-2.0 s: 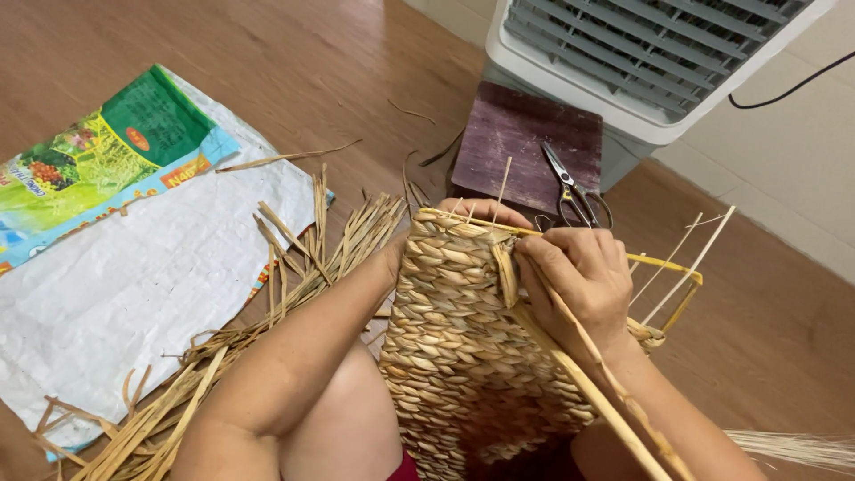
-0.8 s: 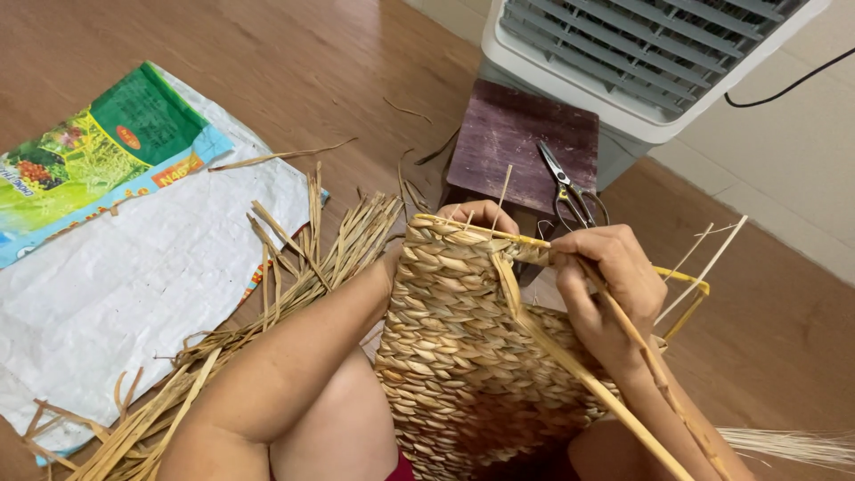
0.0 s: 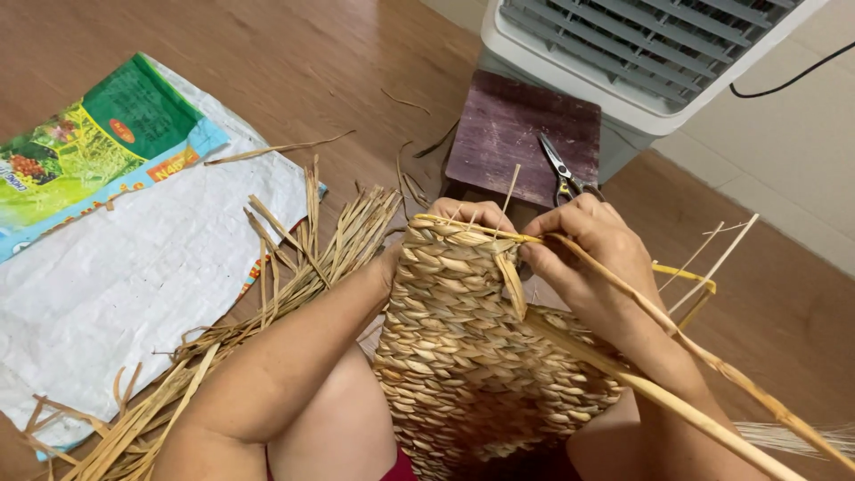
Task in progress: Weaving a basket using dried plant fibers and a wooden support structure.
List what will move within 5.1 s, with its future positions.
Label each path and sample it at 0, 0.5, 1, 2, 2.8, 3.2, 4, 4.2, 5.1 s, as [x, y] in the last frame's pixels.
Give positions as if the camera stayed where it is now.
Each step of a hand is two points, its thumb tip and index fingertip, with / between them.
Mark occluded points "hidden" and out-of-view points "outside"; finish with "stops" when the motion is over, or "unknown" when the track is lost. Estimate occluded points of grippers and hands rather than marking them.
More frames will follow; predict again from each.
long dried fiber strand: [661, 323] [652, 333] [668, 323] [639, 352] [625, 343] [598, 348] [611, 342] [612, 345] [692, 274]
left hand: [495, 250]/[511, 243] [481, 208]/[516, 236] [488, 220]/[517, 238] [506, 265]/[521, 257] [500, 225]/[527, 243] [505, 241]/[524, 237] [515, 227]/[532, 252] [511, 245]/[532, 244] [462, 184]/[463, 189]
right hand: [528, 250]/[536, 237] [532, 255]/[546, 242] [538, 252]/[544, 233] [556, 268]/[563, 251] [532, 253]/[549, 247] [531, 254]/[547, 246] [529, 256]/[536, 245] [533, 251]/[546, 241] [532, 285]/[535, 258]

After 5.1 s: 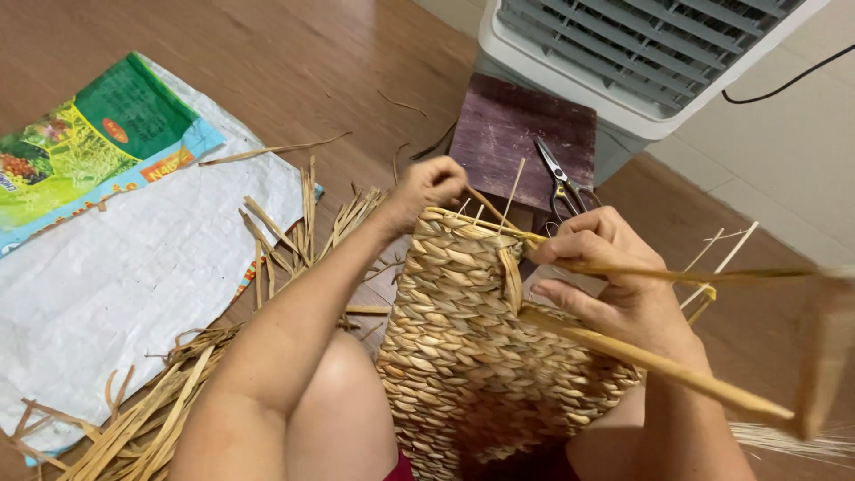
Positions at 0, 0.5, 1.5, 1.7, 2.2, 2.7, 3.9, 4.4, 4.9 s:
woven basket on a frame: [489, 347] [492, 349] [506, 356] [508, 352] [516, 356] [511, 351] [500, 364] [513, 354] [507, 355]
metal scissors: [560, 178] [560, 178] [560, 178] [560, 178] [560, 178] [560, 178] [560, 178] [560, 178] [563, 200]
long dried fiber strand: [695, 277] [597, 328] [555, 301] [544, 294] [498, 195] [550, 224] [556, 109] [505, 190] [505, 190]
left hand: [464, 183]/[465, 188] [465, 266]/[502, 222] [490, 246]/[526, 191] [510, 221]/[520, 220] [474, 158]/[473, 163] [531, 210]/[538, 216] [468, 222]/[481, 214] [464, 227]/[470, 217] [470, 231]/[461, 206]
right hand: [535, 286]/[539, 258] [530, 293]/[532, 257] [535, 284]/[529, 257] [530, 290]/[530, 262] [548, 267]/[549, 243] [549, 260]/[544, 226] [512, 172]/[500, 170] [709, 148]/[700, 145] [577, 229]/[585, 208]

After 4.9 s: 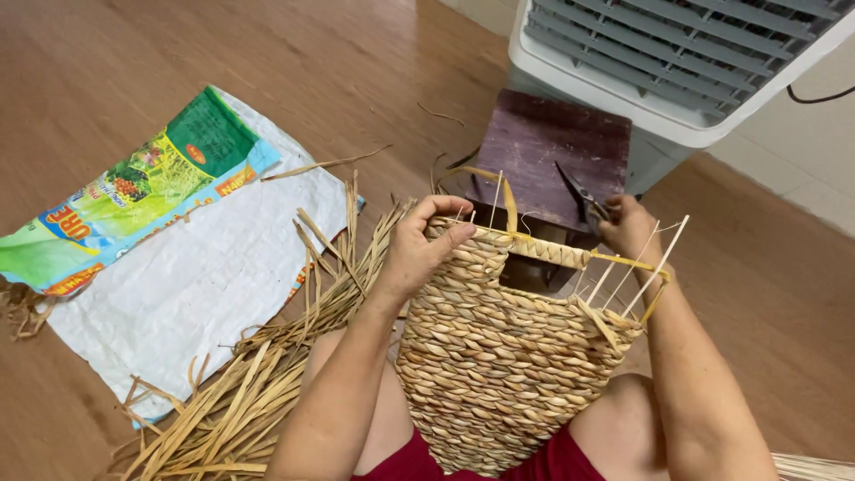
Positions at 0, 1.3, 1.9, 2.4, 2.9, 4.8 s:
woven basket on a frame: [508, 342] [483, 344] [488, 343] [494, 341] [498, 340] [510, 352]
metal scissors: [585, 200] [512, 242] [686, 156] [581, 179] [576, 186] [576, 186]
long dried fiber strand: [502, 184] [502, 184] [502, 184] [502, 184] [502, 184] [774, 202]
left hand: [472, 229]/[466, 206] [497, 191]/[492, 188] [446, 203]/[462, 199] [435, 219]/[454, 209] [490, 230]/[488, 216] [594, 249]/[600, 217]
right hand: [598, 228]/[607, 207] [526, 284]/[531, 236] [673, 166]/[685, 148] [586, 211]/[601, 176] [615, 145]/[602, 156] unknown

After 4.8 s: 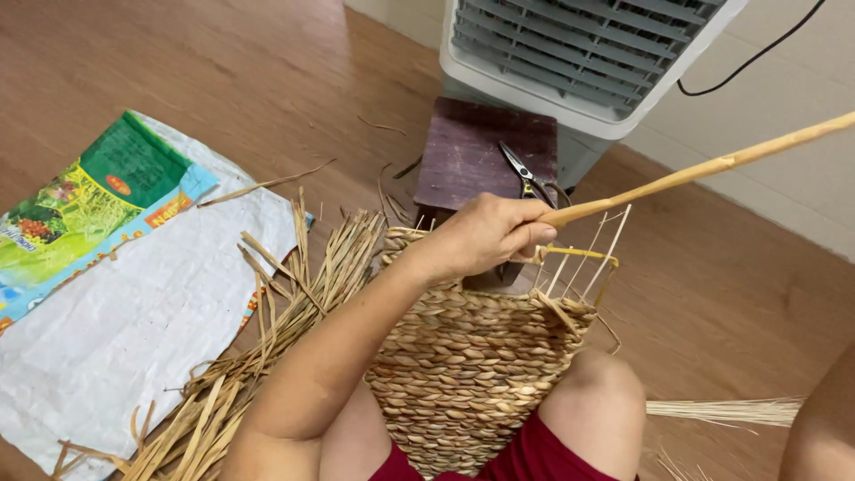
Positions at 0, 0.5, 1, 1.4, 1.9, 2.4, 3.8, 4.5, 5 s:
metal scissors: [528, 178] [541, 188] [548, 193] [691, 288] [552, 280] [541, 285] [730, 183] [517, 181] [517, 181]
long dried fiber strand: [695, 171] hidden hidden [387, 244] [398, 288] [381, 292] [380, 293] [436, 348] [538, 289]
left hand: [549, 231]/[551, 200] outside outside/[685, 25] [494, 244]/[514, 233] [500, 319]/[504, 300] [476, 280]/[492, 255] [548, 384]/[559, 368] [598, 463]/[630, 449] [617, 194]/[602, 76]

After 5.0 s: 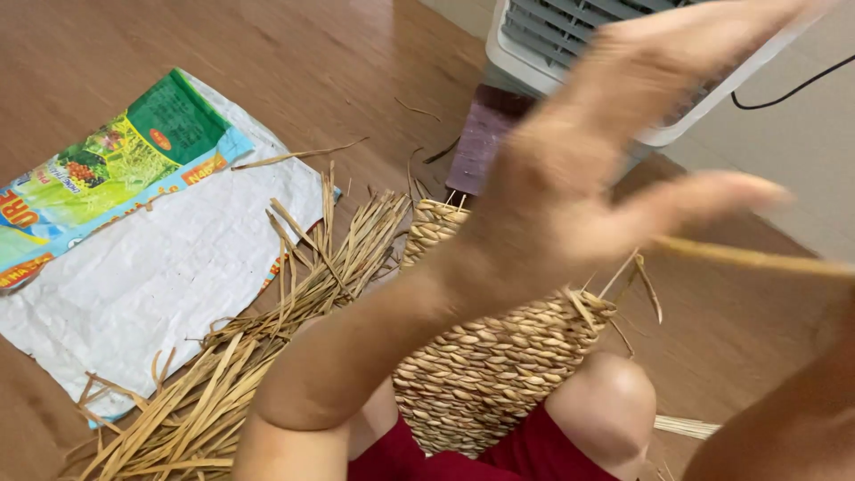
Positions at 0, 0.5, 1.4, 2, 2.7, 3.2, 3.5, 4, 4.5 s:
long dried fiber strand: [591, 277] [693, 233] [568, 245] [590, 256] [569, 236] [563, 237] [590, 260] [616, 252] [542, 228]
left hand: [688, 190]/[694, 67] [496, 216]/[493, 213] [491, 247]/[485, 244] [499, 263]/[496, 255] [501, 232]/[520, 234] [513, 240]/[519, 248] [459, 199]/[452, 198] [486, 242]/[511, 230] [441, 218]/[442, 209]

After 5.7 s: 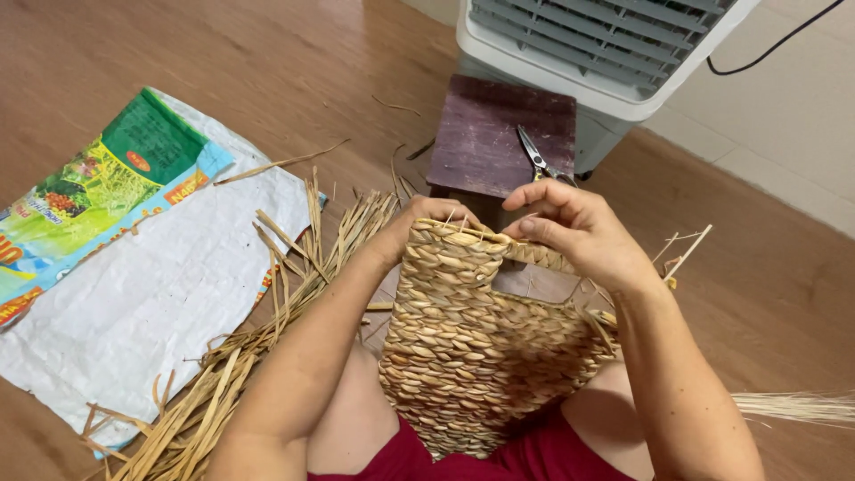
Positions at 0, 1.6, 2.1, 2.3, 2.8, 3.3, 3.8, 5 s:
long dried fiber strand: [497, 238] [623, 141] [587, 186] [588, 187] [592, 192] [579, 203] [589, 209] [515, 191]
left hand: [467, 232]/[478, 229] [481, 243]/[481, 240] [476, 249]/[474, 246] [476, 250]/[470, 247] [467, 245]/[468, 232] [466, 232]/[484, 232] [472, 229]/[479, 235] [424, 239]/[421, 244]
right hand: [522, 223]/[509, 205] [675, 90]/[647, 80] [585, 266]/[594, 246] [571, 255]/[587, 240] [549, 248]/[572, 241] [533, 265]/[517, 227] [485, 261]/[499, 242] [504, 202]/[497, 143]

